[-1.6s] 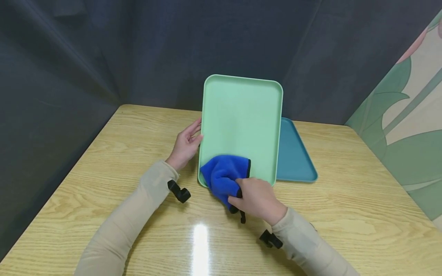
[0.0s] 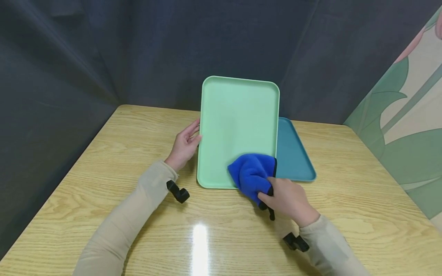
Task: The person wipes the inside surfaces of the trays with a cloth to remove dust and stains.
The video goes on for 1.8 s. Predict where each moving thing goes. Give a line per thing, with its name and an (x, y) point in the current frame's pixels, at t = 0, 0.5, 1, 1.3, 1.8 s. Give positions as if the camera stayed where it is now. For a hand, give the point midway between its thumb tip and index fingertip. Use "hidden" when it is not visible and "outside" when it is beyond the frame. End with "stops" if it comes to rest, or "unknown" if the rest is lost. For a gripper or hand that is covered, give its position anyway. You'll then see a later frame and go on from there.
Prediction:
blue cleaning cloth: (253, 174) (238, 171) (224, 170) (235, 169) (257, 170)
right hand: (268, 194) (251, 192) (239, 191) (253, 190) (274, 189)

